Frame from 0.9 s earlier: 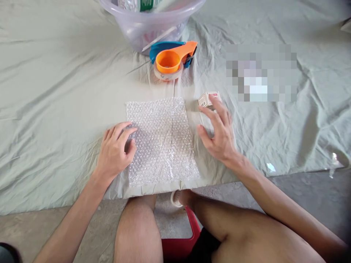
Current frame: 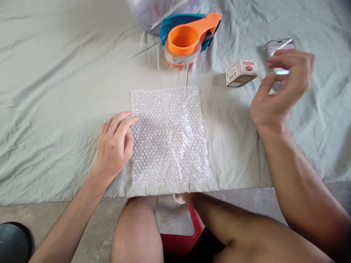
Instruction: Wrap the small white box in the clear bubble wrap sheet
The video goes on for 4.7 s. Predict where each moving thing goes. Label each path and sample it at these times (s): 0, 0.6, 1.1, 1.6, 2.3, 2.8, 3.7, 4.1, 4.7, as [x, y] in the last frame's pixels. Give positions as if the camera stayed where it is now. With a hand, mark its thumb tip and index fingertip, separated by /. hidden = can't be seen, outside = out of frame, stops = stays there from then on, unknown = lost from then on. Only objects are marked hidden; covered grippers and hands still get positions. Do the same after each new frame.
small white box with red label: [241, 73] [241, 73] [238, 75] [241, 131] [167, 130] [171, 134] [169, 133] [170, 133] [166, 122]
left hand: [128, 129]/[141, 121] [132, 134]/[141, 126] [133, 133]/[139, 119] [138, 136]/[142, 120] [138, 135]/[144, 120] [138, 136]/[143, 119] [138, 136]/[143, 118] [138, 135]/[141, 118] [159, 147]/[148, 105]
right hand: [267, 70]/[259, 62] [197, 141]/[189, 122] [231, 82]/[228, 60] [228, 156]/[260, 79] [168, 140]/[154, 119] [169, 143]/[163, 114] [166, 144]/[163, 115] [200, 109]/[214, 82] [165, 132]/[162, 111]

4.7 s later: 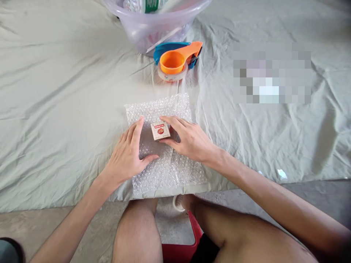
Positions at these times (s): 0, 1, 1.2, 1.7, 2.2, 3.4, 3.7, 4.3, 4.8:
clear bubble wrap sheet: [164, 143] [161, 147] [162, 147] [164, 144] [163, 145] [166, 157] [169, 159] [158, 130] [158, 122]
left hand: [155, 152]/[144, 117] [154, 130]/[152, 137] [155, 129]/[154, 134] [158, 126]/[157, 126] [163, 127]/[155, 113] [152, 146]/[169, 134] [156, 147]/[168, 132] [161, 130]/[159, 119] [158, 121]/[151, 113]
right hand: [160, 139]/[156, 120] [174, 130]/[164, 126] [170, 135]/[159, 135] [165, 126]/[170, 117] [157, 127]/[158, 112] [174, 142]/[161, 137] [171, 139]/[161, 138] [163, 138]/[166, 138] [169, 128]/[159, 121]

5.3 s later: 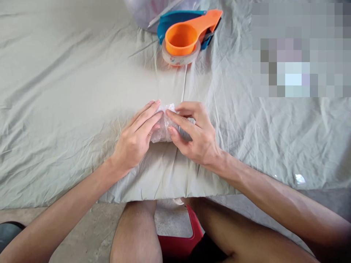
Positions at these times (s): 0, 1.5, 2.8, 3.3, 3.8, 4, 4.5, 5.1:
clear bubble wrap sheet: [165, 124] [163, 129] [165, 112] [167, 111] [163, 113] [160, 115] [165, 119] [168, 122]
strip of clear tape: [276, 177] hidden hidden hidden hidden hidden [318, 218] [268, 198]
left hand: [156, 125]/[168, 112] [165, 146]/[161, 117] [160, 123]/[159, 94] [160, 117]/[162, 96] [170, 126]/[162, 102] [168, 124]/[163, 99] [172, 133]/[168, 103] [171, 154]/[177, 105]
right hand: [170, 127]/[162, 114] [161, 149]/[161, 120] [165, 125]/[168, 98] [164, 124]/[167, 100] [169, 123]/[167, 99] [166, 130]/[167, 93] [322, 215]/[316, 211] [289, 205]/[278, 197]

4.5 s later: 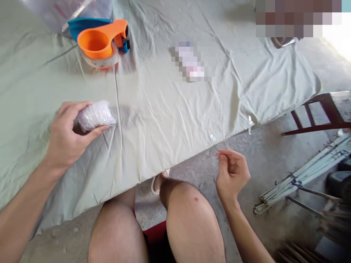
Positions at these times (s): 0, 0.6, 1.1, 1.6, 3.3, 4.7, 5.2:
clear bubble wrap sheet: [97, 116] [96, 117] [97, 117] [97, 116] [108, 129] stops
strip of clear tape: [216, 155] [200, 155] [205, 157] [206, 155] hidden hidden [88, 116]
left hand: [106, 126]/[98, 101] [111, 146]/[101, 101] [108, 135]/[97, 99] [110, 126]/[95, 102] [97, 135]/[112, 130] [100, 128]/[102, 129] [101, 127]/[102, 128]
right hand: [219, 152]/[218, 151] [210, 155]/[207, 153] [207, 162]/[208, 156] [211, 159]/[205, 159] unknown

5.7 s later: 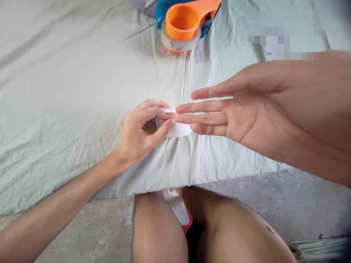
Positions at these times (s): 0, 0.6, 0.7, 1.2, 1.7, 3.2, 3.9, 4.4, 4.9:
clear bubble wrap sheet: [173, 123] [174, 120] [176, 121] [179, 122] [176, 122] [176, 122] [175, 121] [176, 122] [172, 113]
strip of clear tape: [175, 117] [179, 126] [180, 128] hidden hidden hidden hidden hidden hidden
left hand: [174, 119]/[171, 124] [172, 118]/[178, 107] [171, 118]/[179, 113] [172, 119]/[180, 116] [171, 117]/[183, 115] [181, 151]/[178, 98] [182, 133]/[180, 98] [187, 141]/[178, 92] [171, 128]/[173, 91]

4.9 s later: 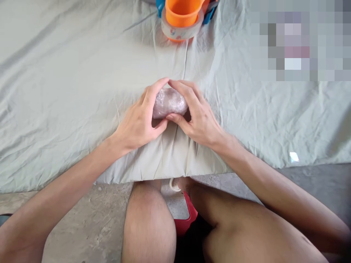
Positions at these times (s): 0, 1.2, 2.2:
left hand: [169, 118]/[171, 80] [166, 115]/[166, 84] [170, 120]/[165, 84]
right hand: [166, 114]/[165, 79] [170, 113]/[166, 79] [170, 117]/[162, 87]

